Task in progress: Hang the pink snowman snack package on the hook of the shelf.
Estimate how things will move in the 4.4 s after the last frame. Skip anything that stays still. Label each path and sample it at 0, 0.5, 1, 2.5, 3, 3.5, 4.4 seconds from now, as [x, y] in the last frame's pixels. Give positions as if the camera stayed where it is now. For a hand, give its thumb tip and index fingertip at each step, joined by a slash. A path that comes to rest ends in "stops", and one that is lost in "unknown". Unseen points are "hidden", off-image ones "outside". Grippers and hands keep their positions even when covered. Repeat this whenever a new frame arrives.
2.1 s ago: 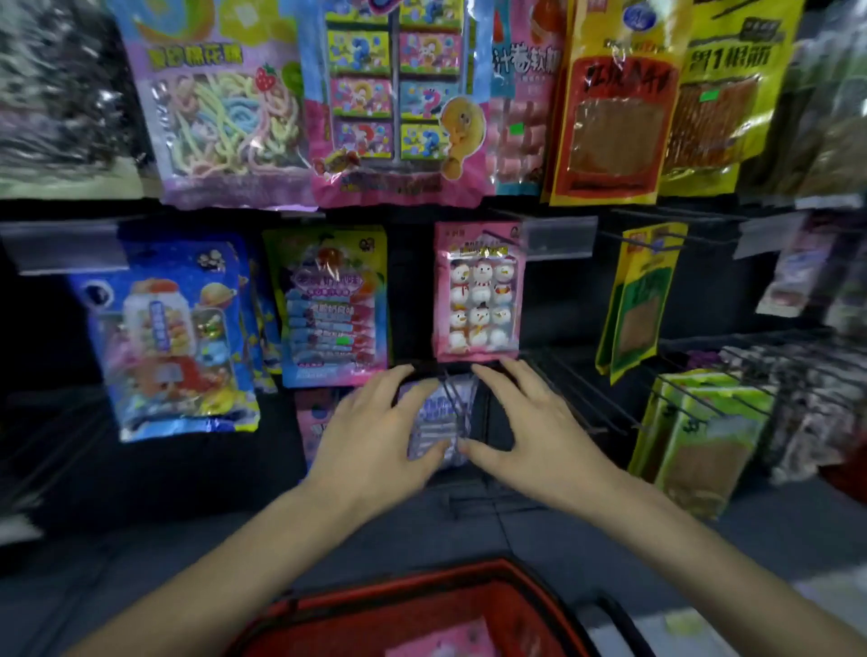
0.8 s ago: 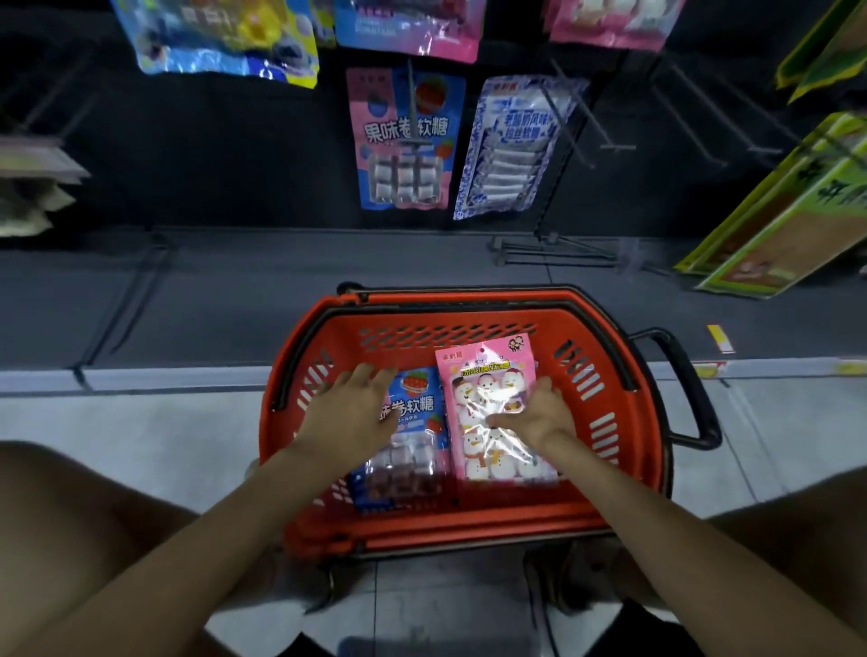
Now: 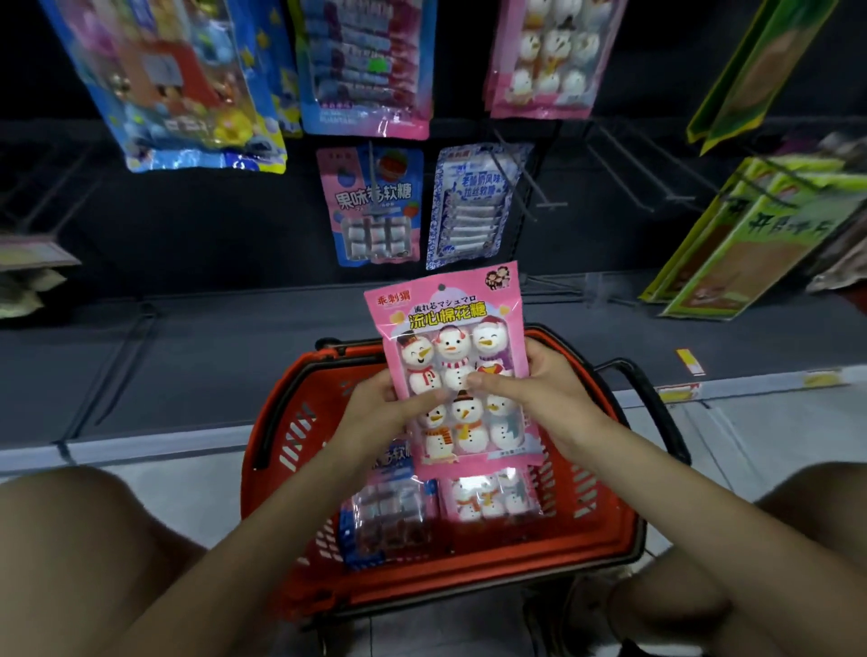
pink snowman marshmallow package: [457, 371] [515, 287] [638, 124] [644, 71] [628, 67] [605, 60] [561, 43]
left hand: [449, 395]/[441, 374] [504, 313]/[496, 288] [591, 74]/[586, 84] outside outside [583, 8]/outside outside
right hand: [469, 386]/[478, 352] [551, 297]/[566, 273] [686, 132]/[709, 103] [721, 26]/[744, 7] [690, 32]/[708, 20] [645, 18]/[664, 7] [597, 8]/outside

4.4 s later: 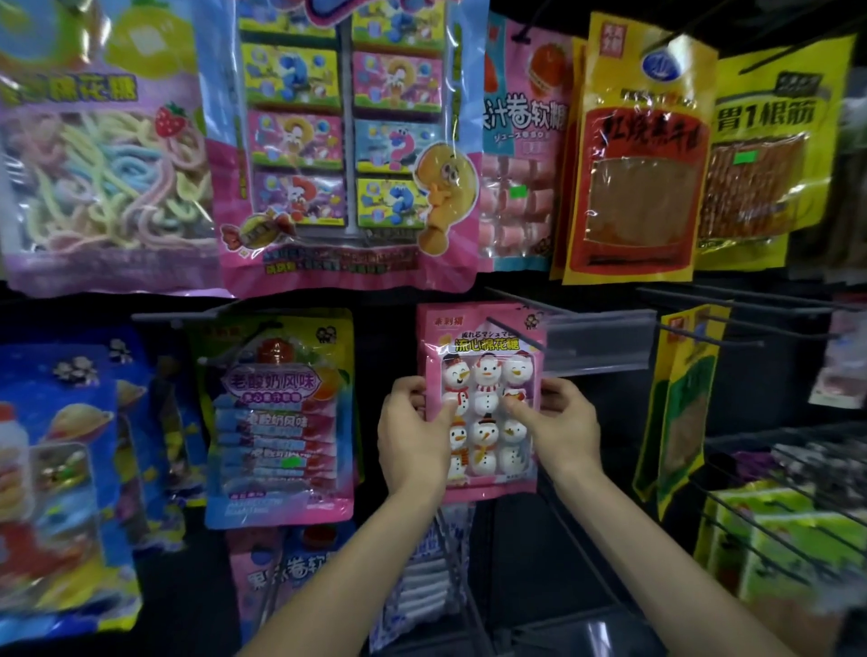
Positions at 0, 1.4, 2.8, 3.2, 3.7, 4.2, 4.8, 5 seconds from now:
left hand: [450, 392]/[427, 380] [448, 536]/[424, 456] outside outside outside outside [488, 452]/[478, 367] [519, 386]/[548, 288]
right hand: [504, 400]/[529, 383] [505, 528]/[519, 453] outside outside outside outside [638, 602]/[638, 571] [639, 588]/[642, 564]

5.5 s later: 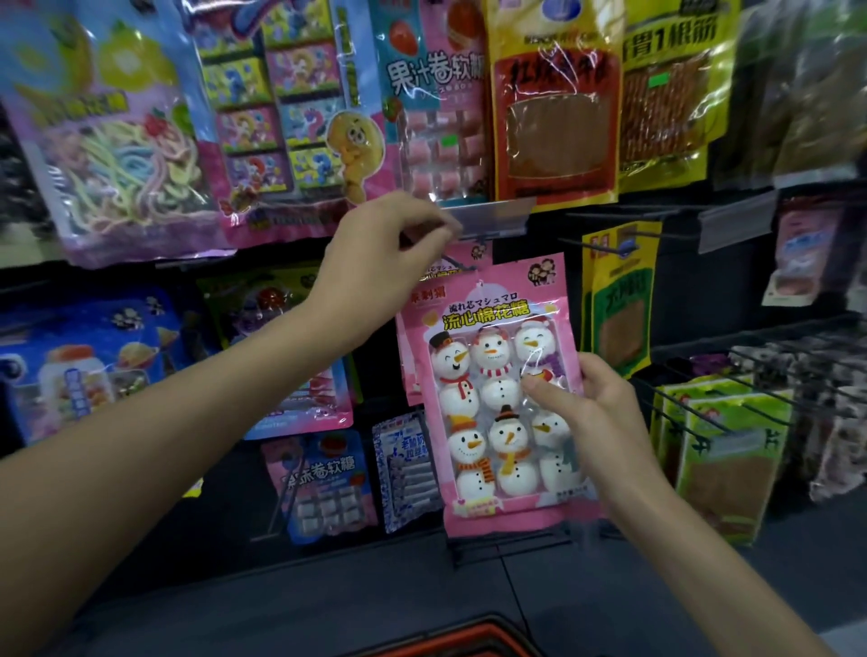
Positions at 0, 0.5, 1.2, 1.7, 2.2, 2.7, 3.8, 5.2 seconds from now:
pink snowman marshmallow package: [501, 396] [490, 384] [468, 369] [422, 347] [421, 325] [419, 321] [421, 318] [396, 327]
clear plastic price tag holder: [488, 218] [486, 217] [479, 251] stops
left hand: [449, 225]/[456, 223] [454, 224]/[452, 233] [441, 334]/[399, 288] [429, 371]/[414, 360] [424, 333]/[409, 330] [423, 335]/[408, 332] [417, 338]/[396, 330] outside
right hand: [524, 381]/[533, 370] [514, 364]/[521, 355] [501, 358]/[517, 345] [487, 351]/[509, 339] [471, 321]/[487, 311] [467, 320]/[476, 313] [469, 318]/[498, 295] outside

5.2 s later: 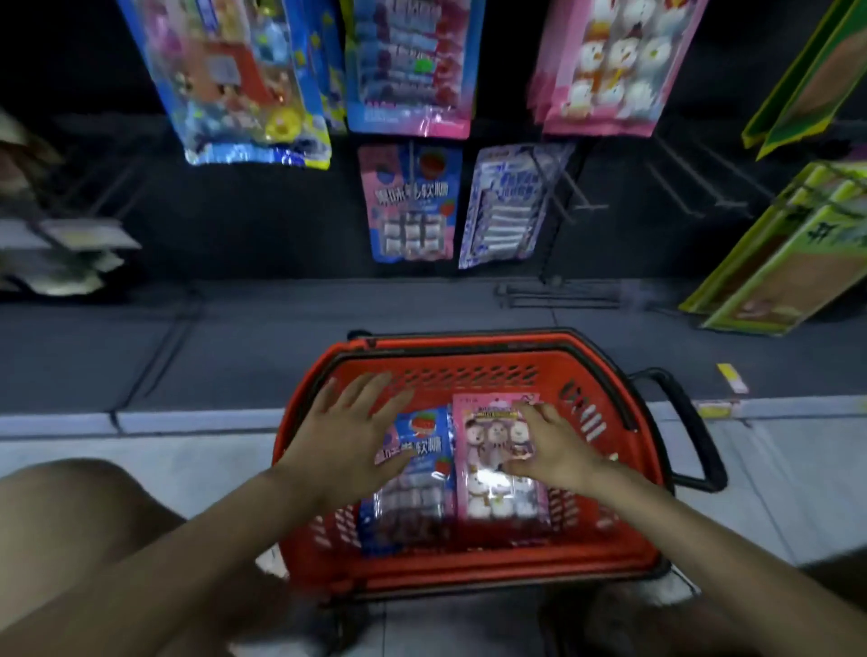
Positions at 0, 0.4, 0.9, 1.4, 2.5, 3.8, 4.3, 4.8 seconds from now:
pink snowman marshmallow package: [500, 463] [495, 458] [482, 452] [472, 365] [694, 142] [773, 30] [748, 35] [731, 32]
left hand: [414, 451]/[403, 397] [390, 466]/[379, 420] [386, 467]/[384, 435] [464, 427]/[459, 393] [607, 195]/[608, 166] outside outside [685, 5]/outside
right hand: [500, 469]/[517, 402] [468, 457]/[539, 419] [488, 470]/[511, 450] [497, 390]/[493, 363] [703, 168]/[721, 130] [797, 28]/[799, 33] [773, 25]/[774, 38] [753, 23]/[774, 22]

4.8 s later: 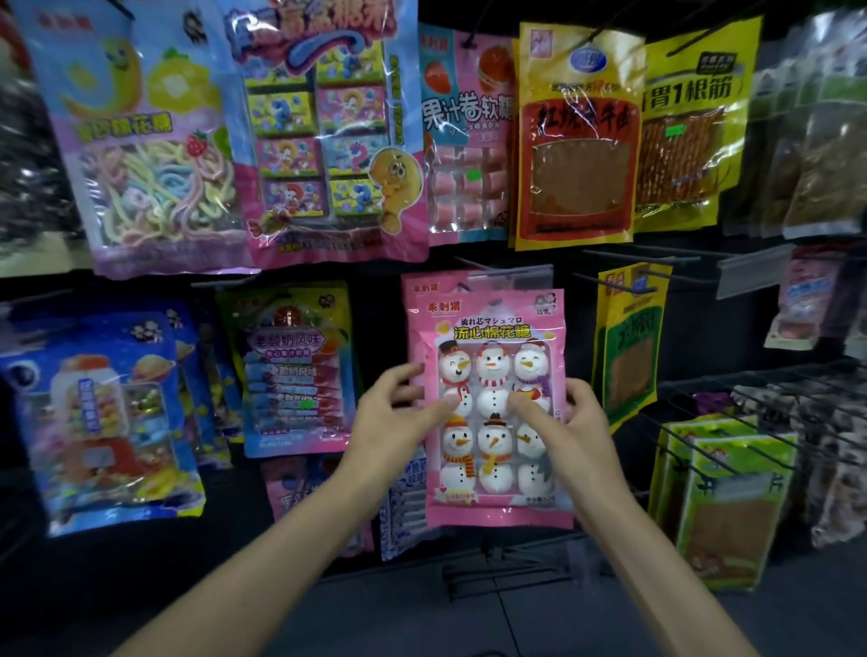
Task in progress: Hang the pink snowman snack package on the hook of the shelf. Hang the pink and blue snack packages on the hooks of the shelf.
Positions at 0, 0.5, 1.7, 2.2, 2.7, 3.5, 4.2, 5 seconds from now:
pink snowman marshmallow package: [494, 408] [492, 401] [474, 368] [470, 365] [466, 366] [463, 409] stops
left hand: [456, 393]/[427, 363] [458, 400]/[449, 386] [448, 368]/[433, 361] [445, 373]/[423, 363] [424, 404]/[401, 389] outside outside outside
right hand: [511, 396]/[532, 388] [507, 383]/[520, 373] [483, 355]/[497, 343] [485, 361]/[508, 343] [500, 397]/[536, 352] outside outside outside

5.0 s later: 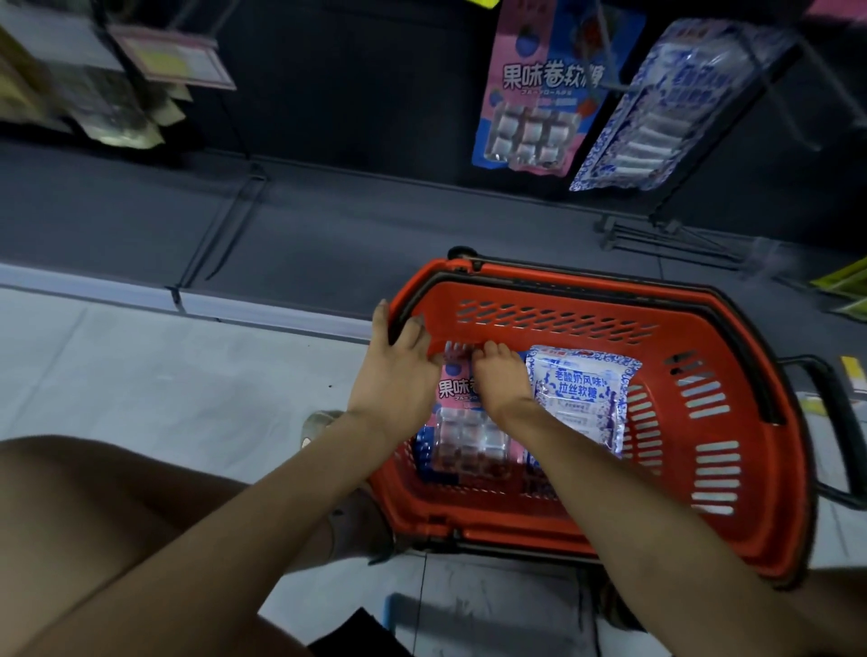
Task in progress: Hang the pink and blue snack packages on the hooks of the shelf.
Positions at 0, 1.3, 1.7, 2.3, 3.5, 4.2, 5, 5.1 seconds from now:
pink and blue fruit candy package: [467, 417] [567, 351] [558, 305] [571, 256] [561, 226] [545, 153] [540, 113] [541, 111]
left hand: [430, 377]/[430, 348] [557, 369]/[550, 348] [566, 309]/[548, 289] [560, 246]/[536, 235] [543, 203]/[515, 214] [520, 143]/[515, 140] [507, 117]/[496, 116] [502, 118]/[501, 110]
right hand: [493, 373]/[482, 359] [670, 275]/[679, 241] [618, 331]/[615, 299] [620, 278]/[625, 260] [598, 232]/[612, 223] [568, 155]/[585, 160] [580, 116]/[587, 129] [580, 114]/[588, 125]

